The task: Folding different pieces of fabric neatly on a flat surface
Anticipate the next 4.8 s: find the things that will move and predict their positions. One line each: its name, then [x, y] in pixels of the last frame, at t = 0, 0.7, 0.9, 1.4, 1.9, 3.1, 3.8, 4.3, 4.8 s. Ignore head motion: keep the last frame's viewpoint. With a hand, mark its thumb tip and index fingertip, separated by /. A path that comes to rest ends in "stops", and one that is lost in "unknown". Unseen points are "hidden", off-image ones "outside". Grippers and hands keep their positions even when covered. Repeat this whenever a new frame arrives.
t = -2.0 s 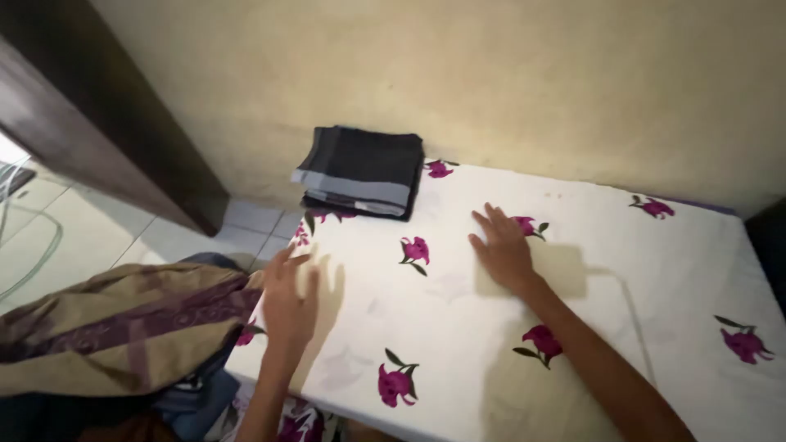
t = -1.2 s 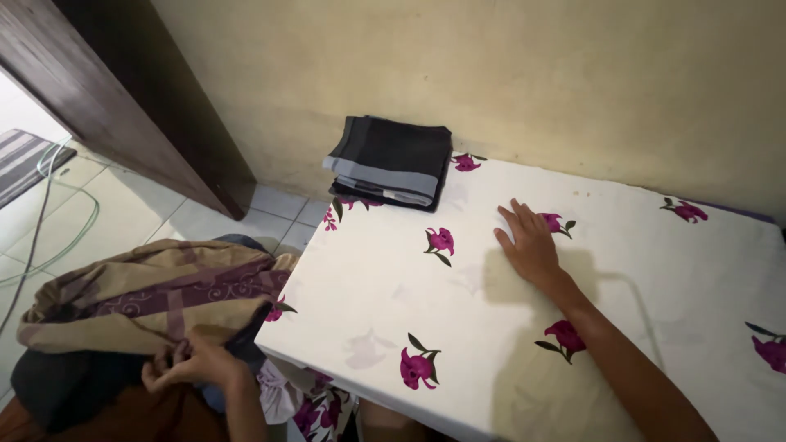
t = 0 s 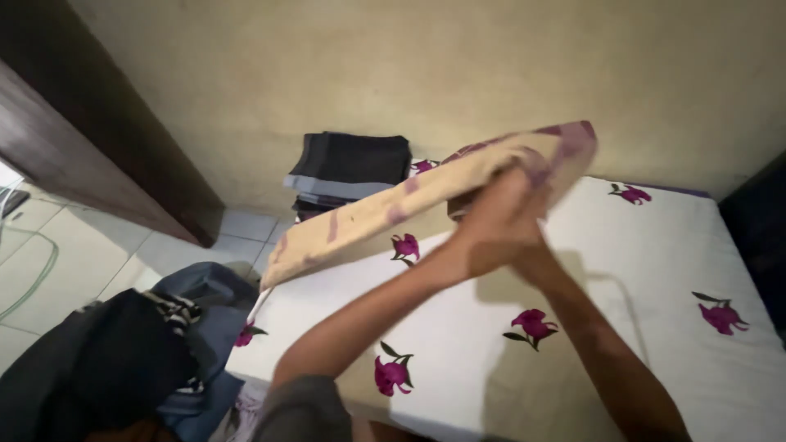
tan and purple patterned bolster cover: [424, 194] [530, 198] [560, 196] [557, 287] [496, 279] [524, 239] [593, 271] [523, 195] [513, 229]
left hand: [558, 190]/[543, 197] [400, 197]/[406, 185] [400, 146]/[404, 150] [556, 194]/[524, 231] [448, 145]/[464, 143] [322, 203]/[300, 203] [399, 240]/[404, 211] [273, 93]/[285, 86] [252, 226]/[264, 210]
right hand: [537, 256]/[528, 225] [604, 223]/[604, 186] [662, 225]/[661, 179] [630, 234]/[621, 200] [488, 279]/[484, 241] outside outside unknown

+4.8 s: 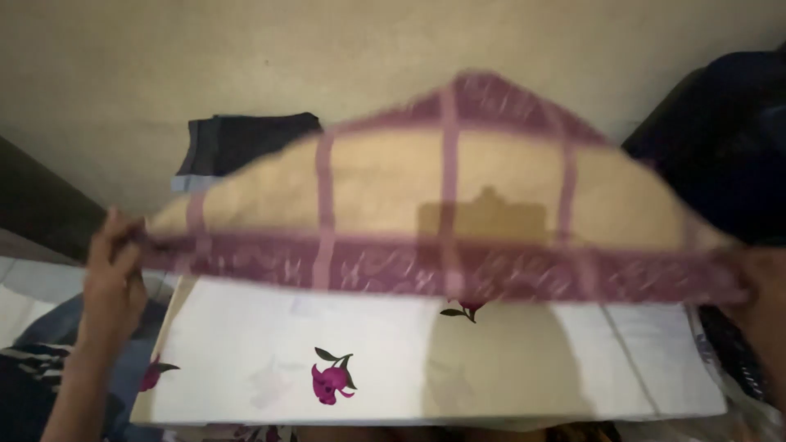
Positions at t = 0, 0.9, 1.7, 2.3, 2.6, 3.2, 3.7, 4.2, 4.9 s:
tan and purple patterned bolster cover: [436, 203] [421, 313] [411, 286] [418, 289] [424, 287] [426, 296] [427, 283] [421, 315] [425, 324]
left hand: [134, 258]/[145, 236] [126, 300]/[129, 286] [173, 224]/[173, 223] [154, 315]/[137, 319] [135, 334]/[162, 322] [126, 361]/[92, 365] [239, 250]/[239, 238] [154, 303]/[142, 307] [130, 363]/[124, 359]
right hand: [728, 306]/[703, 267] [693, 313]/[690, 283] [621, 179]/[614, 180] [617, 257]/[621, 229] [615, 328]/[619, 283] [632, 338]/[664, 297] [607, 201]/[587, 175] [686, 311]/[674, 290] [689, 336]/[678, 314]

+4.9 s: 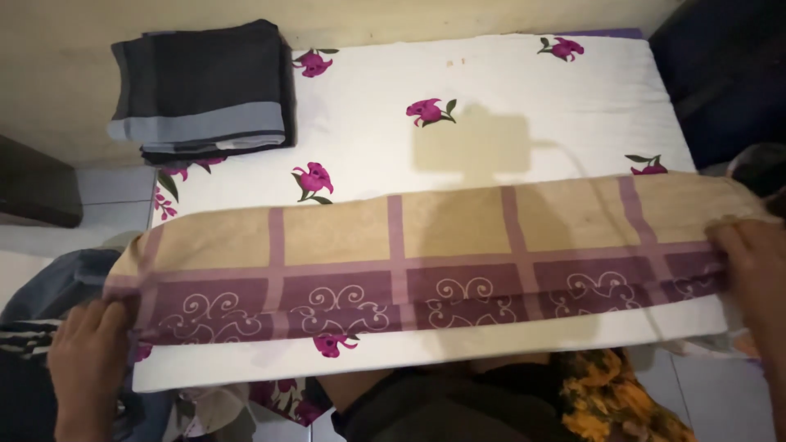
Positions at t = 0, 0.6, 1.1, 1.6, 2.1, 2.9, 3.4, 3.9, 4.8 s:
tan and purple patterned bolster cover: [430, 258] [434, 261] [432, 259] [424, 259] [436, 260] [422, 261] [413, 262] [390, 259] [475, 271]
left hand: [124, 326]/[116, 323] [85, 294]/[79, 264] [135, 225]/[134, 242] [305, 238]/[301, 224] [231, 258]/[211, 215] [120, 285]/[150, 286] [103, 286]/[119, 275] [70, 289]/[2, 285] [376, 202]/[404, 160]
right hand: [714, 254]/[706, 232] [705, 224]/[702, 223] [675, 179]/[668, 176] [463, 233]/[460, 194] [569, 229]/[572, 178] [627, 218]/[639, 181] [626, 218]/[634, 181] [633, 217]/[641, 179] [423, 224]/[414, 150]

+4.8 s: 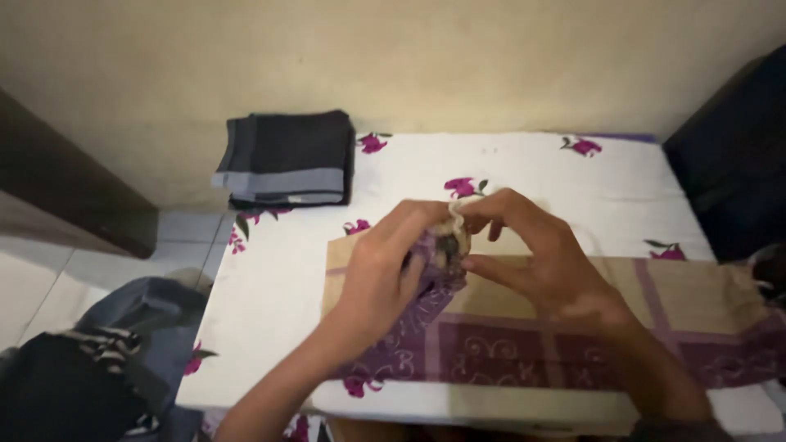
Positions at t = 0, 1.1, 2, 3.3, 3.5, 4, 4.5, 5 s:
tan and purple patterned bolster cover: [504, 325] [501, 312] [508, 313] [509, 320] [511, 316] [515, 310] stops
grey clump of lint: [446, 248] hidden [471, 196] [531, 166] [529, 173] [509, 178] [507, 232] [537, 338]
left hand: [427, 243]/[453, 212] [455, 259]/[441, 184] [444, 180]/[451, 149] [471, 193]/[486, 171] [460, 194]/[476, 173] [447, 240]/[471, 230] [444, 205]/[466, 198] [409, 200]/[427, 195]
right hand: [462, 264]/[461, 207] [455, 225]/[455, 205] [481, 198]/[478, 188] [535, 147]/[521, 157] [531, 150]/[516, 159] [516, 171]/[492, 167] [506, 174]/[489, 183] [508, 271]/[498, 255]

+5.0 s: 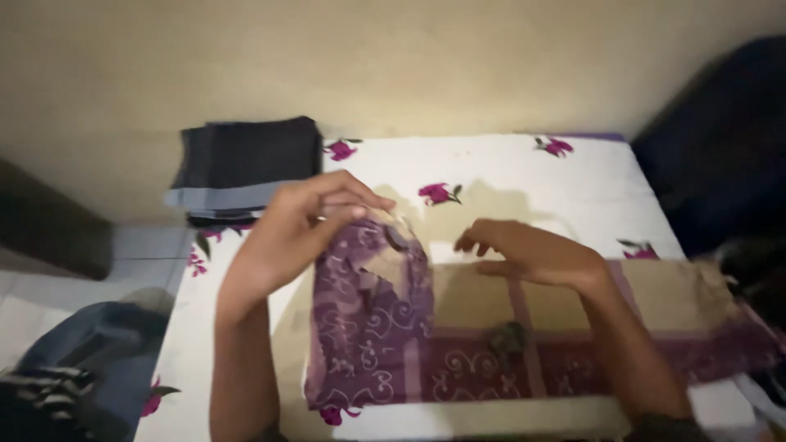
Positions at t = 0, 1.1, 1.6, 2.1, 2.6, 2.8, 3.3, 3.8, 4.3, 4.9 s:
grey clump of lint: [508, 340] [433, 204] [425, 202] [432, 180] [443, 184] [447, 185] [433, 183] [420, 167] [427, 178] [440, 188]
left hand: [366, 211]/[385, 205] [427, 206]/[430, 185] [411, 190]/[400, 170] [435, 187]/[418, 169] [432, 187]/[422, 169] [436, 187]/[419, 175] [460, 205]/[432, 172] [413, 177]/[386, 139] [418, 186]/[387, 165] [426, 196]/[396, 188]
right hand: [476, 273]/[466, 256] [427, 231]/[445, 198] [445, 200]/[448, 206] [440, 187]/[453, 157] [461, 174]/[466, 160] [465, 173]/[481, 163] [456, 173]/[454, 175] [440, 174]/[444, 164] [446, 188]/[455, 172] [457, 193]/[458, 181]

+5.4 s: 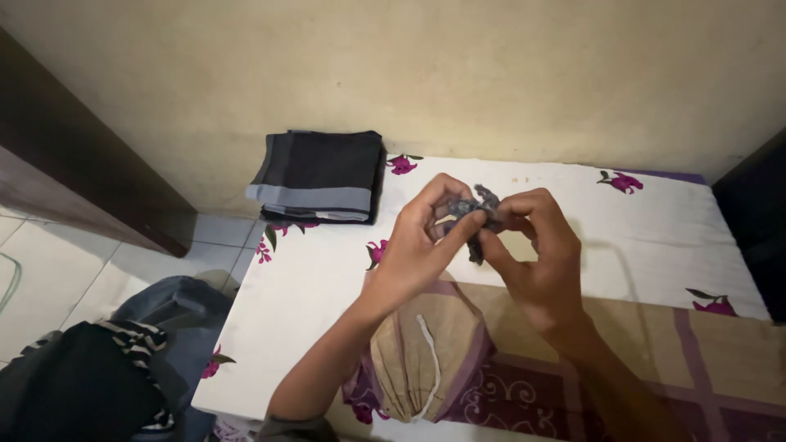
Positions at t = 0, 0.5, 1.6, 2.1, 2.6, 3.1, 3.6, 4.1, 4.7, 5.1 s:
grey clump of lint: [475, 215] [496, 227] [504, 221] [511, 218] [498, 193] [599, 145] [682, 183] [701, 186] stops
left hand: [482, 217]/[471, 204] [490, 224]/[487, 218] [490, 220]/[495, 222] [491, 217]/[496, 219] [483, 205]/[468, 201] [446, 196]/[437, 189] [398, 174]/[394, 177] [430, 427]/[467, 354] [498, 212]/[495, 176] [481, 168]/[486, 160]
right hand: [484, 227]/[496, 213] [511, 222]/[520, 218] [526, 221]/[521, 212] [532, 215]/[532, 200] [523, 205]/[530, 178] [609, 158]/[623, 152] [674, 203]/[693, 174] [510, 292]/[498, 261] [490, 279]/[496, 216] [468, 271]/[477, 234]

